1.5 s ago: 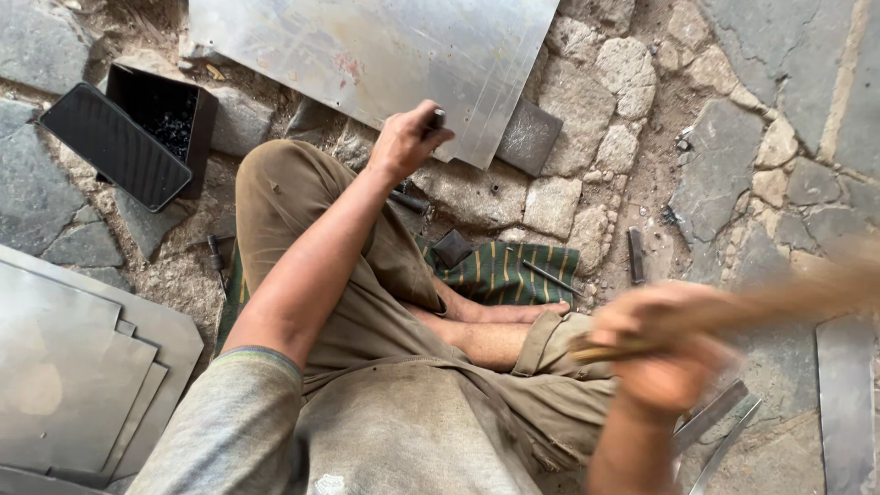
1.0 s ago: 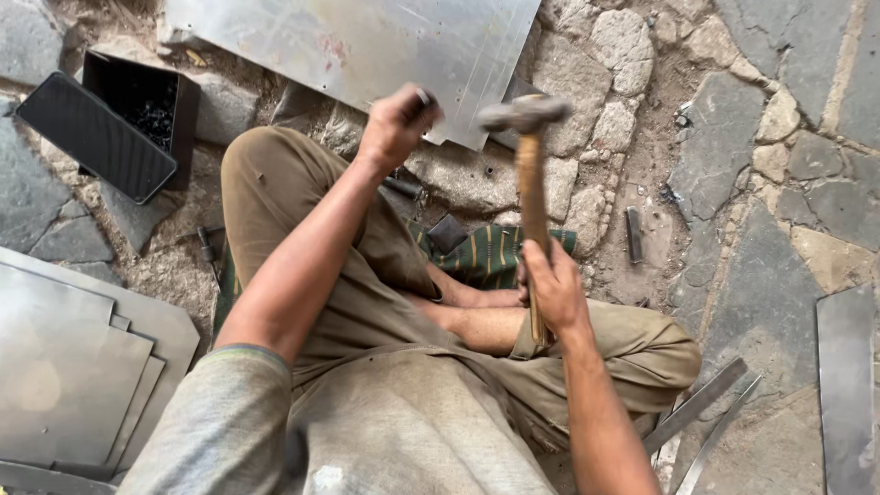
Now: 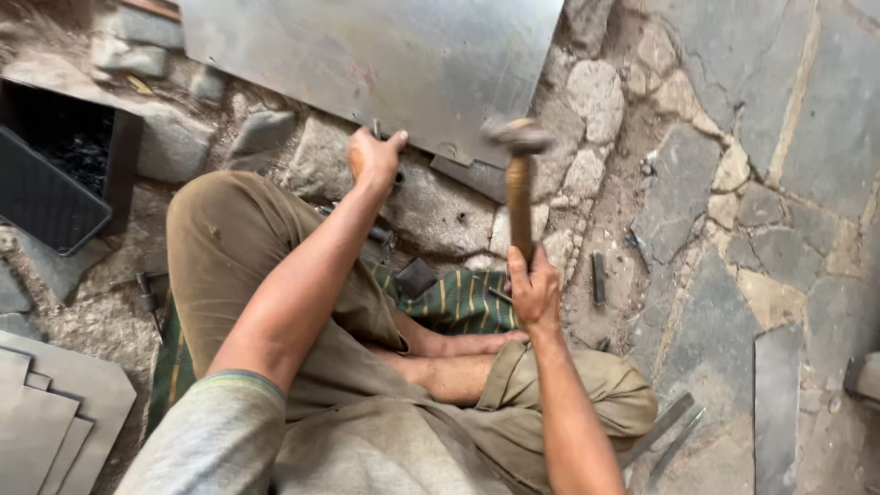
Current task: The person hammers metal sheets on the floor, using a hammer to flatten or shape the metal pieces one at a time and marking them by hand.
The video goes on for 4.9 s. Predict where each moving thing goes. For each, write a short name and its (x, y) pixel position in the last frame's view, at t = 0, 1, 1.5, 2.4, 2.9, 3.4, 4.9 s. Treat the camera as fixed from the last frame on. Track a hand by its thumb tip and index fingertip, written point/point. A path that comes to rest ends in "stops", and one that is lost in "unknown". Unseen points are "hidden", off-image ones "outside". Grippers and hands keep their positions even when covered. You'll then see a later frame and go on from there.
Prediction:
ball-peen hammer with wooden handle: (520, 213) (438, 364) (438, 364) (418, 347) (476, 311) (467, 311) (523, 237)
large rust-stained metal sheet: (378, 55) (304, 55) (484, 56) (565, 128) (572, 132) stops
slim steel punch: (377, 133) (235, 280) (235, 63) (344, 108) (376, 178) (405, 243) (405, 243)
thick dark steel chisel: (378, 234) (378, 234) (378, 234) (378, 234) (392, 207) (406, 180) (454, 95)
left hand: (405, 137)/(384, 144) (261, 228)/(252, 235) (281, 78)/(275, 74) (368, 127)/(342, 123) (392, 214)/(396, 200) (379, 166)/(372, 163) (427, 112)/(417, 95)
right hand: (511, 257)/(510, 260) (498, 163)/(470, 170) (504, 162)/(501, 171) (410, 317)/(430, 294) (474, 286)/(479, 276) (473, 291)/(458, 285) (522, 235)/(500, 253)

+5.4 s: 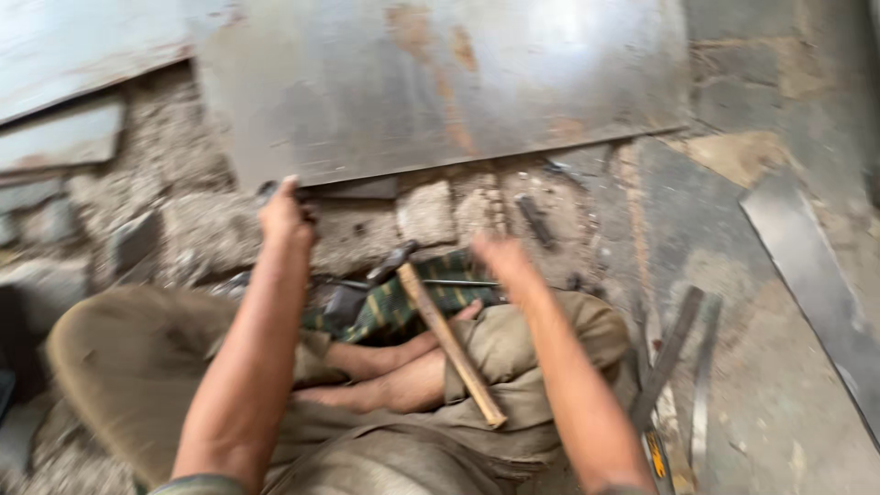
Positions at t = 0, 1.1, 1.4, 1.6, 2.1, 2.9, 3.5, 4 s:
ball-peen hammer with wooden handle: (443, 333) (443, 333) (443, 333) (443, 333) (450, 342) (468, 320) (406, 225) (442, 363)
large rust-stained metal sheet: (440, 69) (269, 120) (274, 119) (272, 118) (261, 119) stops
thick dark steel chisel: (279, 197) (200, 212) (165, 208) (171, 203) (220, 190) (304, 147) (330, 149) (334, 283)
left hand: (291, 176)/(293, 187) (220, 207)/(212, 215) (196, 196)/(190, 207) (198, 187)/(194, 199) (237, 181)/(228, 180) (326, 148)/(298, 136) (344, 159)/(328, 137) (326, 271)/(327, 265)
right hand: (482, 237)/(480, 244) (471, 201)/(462, 209) (472, 196)/(467, 198) (472, 190)/(469, 192) (434, 303)/(446, 285) (455, 320)/(458, 294) (415, 225)/(422, 230) (425, 319)/(433, 312)

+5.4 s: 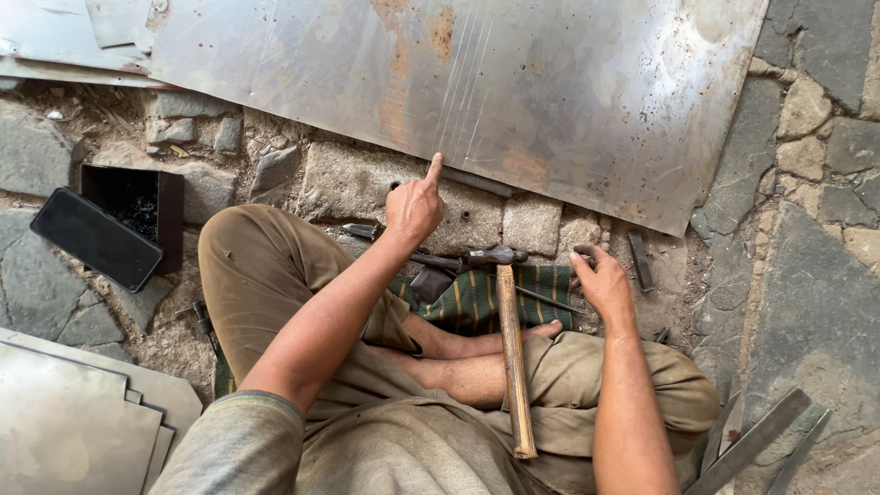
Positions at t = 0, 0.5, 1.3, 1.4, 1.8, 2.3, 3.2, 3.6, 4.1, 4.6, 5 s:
left hand: (423, 193)/(433, 151) (430, 191)/(439, 149) (431, 194)/(448, 155) (432, 194)/(449, 155) (412, 177)/(426, 140) (413, 175)/(429, 142) (414, 170)/(426, 139) (417, 172)/(431, 139) (428, 177)/(441, 145) (429, 181)/(441, 149) (436, 205)/(428, 207)

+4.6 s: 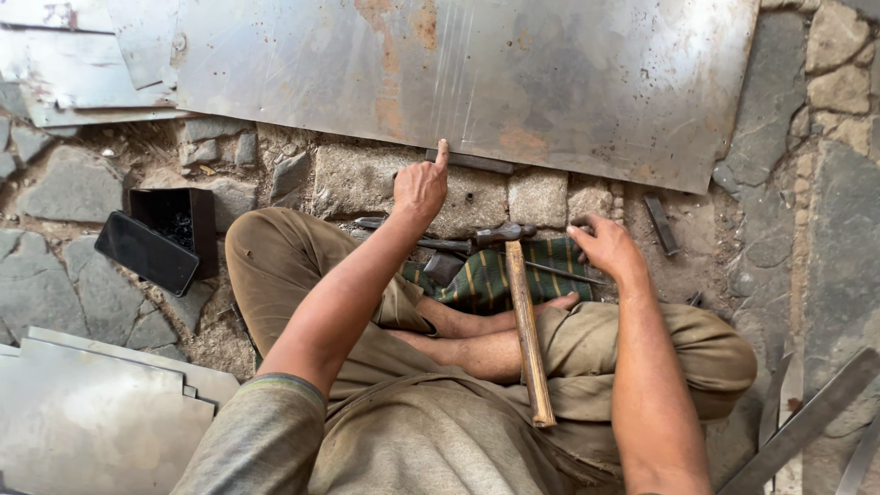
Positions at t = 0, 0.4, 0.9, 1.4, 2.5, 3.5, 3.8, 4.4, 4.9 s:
ball-peen hammer with wooden handle: (525, 325) (525, 325) (525, 325) (525, 325) (525, 325) (525, 325) (516, 197) (532, 194) (535, 191)
large rust-stained metal sheet: (454, 66) (454, 66) (447, 72) (445, 42) outside outside outside hidden hidden
small metal sheet with notched corners: (89, 419) (89, 419) (89, 419) (89, 419) (89, 419) (89, 419) (151, 355) (128, 331) (134, 335)
narrow flat metal strip: hidden hidden hidden hidden hidden (119, 446) (119, 446) (136, 421) (149, 427)
left hand: (428, 171)/(439, 139) (438, 194)/(431, 197) (355, 302)/(353, 289) (375, 288)/(370, 273) (285, 191)/(260, 148) (203, 390)/(180, 414) (241, 386)/(221, 431) (233, 375)/(226, 403) (214, 363)/(225, 366)
right hand: (570, 231)/(577, 227) (568, 231)/(580, 222) (715, 184)/(705, 190) (718, 210)/(713, 226) (516, 133)/(500, 127) unknown

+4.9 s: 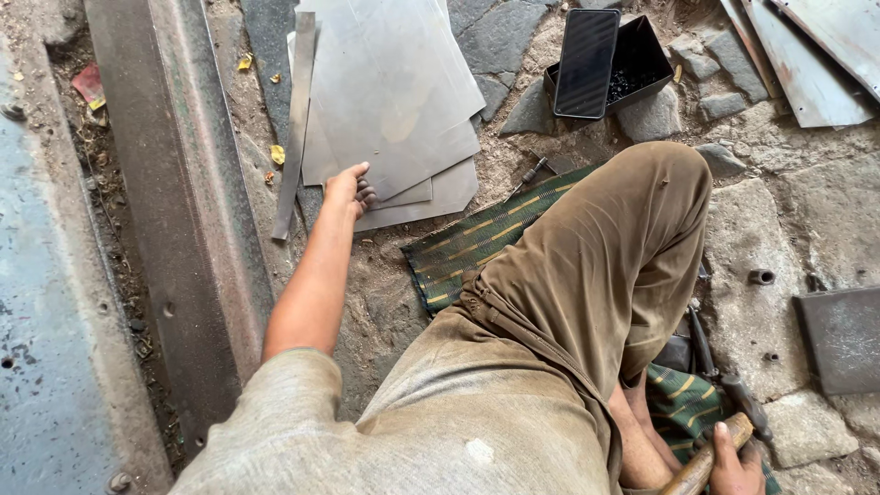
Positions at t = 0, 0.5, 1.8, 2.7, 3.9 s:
ball-peen hammer with wooden handle: (701, 465) (702, 475) outside (564, 488) (564, 488)
small metal sheet with notched corners: (385, 85) (392, 89) (488, 19) outside outside
left hand: (366, 163)/(362, 170) (356, 160)/(349, 169) (332, 61)/(334, 24) outside (822, 256)/(821, 241)
right hand: (722, 421)/(722, 427) (721, 428)/(723, 433) (707, 464)/(723, 483) outside unknown

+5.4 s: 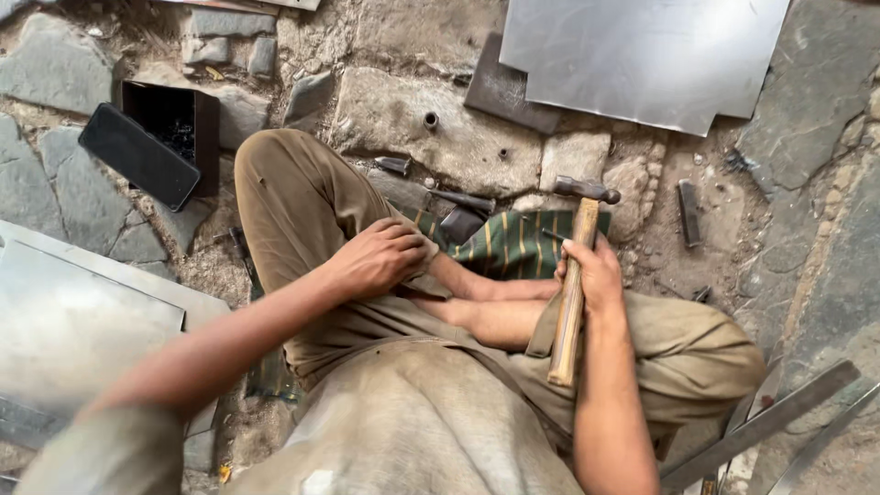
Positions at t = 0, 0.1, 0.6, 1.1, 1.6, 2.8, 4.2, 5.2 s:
ball-peen hammer with wooden handle: (575, 279) (563, 278) (536, 295) (613, 237) (640, 115) (633, 250) (577, 165) (629, 212)
small metal sheet with notched corners: (643, 41) (643, 41) (643, 41) (643, 41) (643, 41) (613, 8) outside (506, 13)
small dark metal block: (461, 224) (461, 224) (458, 236) (494, 98) (496, 93) (537, 125) (511, 112) (499, 108)
left hand: (417, 267)/(417, 253) (417, 264)/(414, 253) (440, 250)/(452, 224) (489, 129)/(501, 72) (497, 136)/(510, 85) (505, 36)/(478, 36) (507, 133)/(509, 78) (403, 64)/(388, 70)
right hand: (565, 243)/(569, 235) (556, 242)/(560, 237) (533, 271)/(526, 277) (595, 245)/(604, 231) (616, 142)/(607, 153) (636, 230)/(607, 249) (568, 170)/(574, 183) (616, 212)/(601, 227)

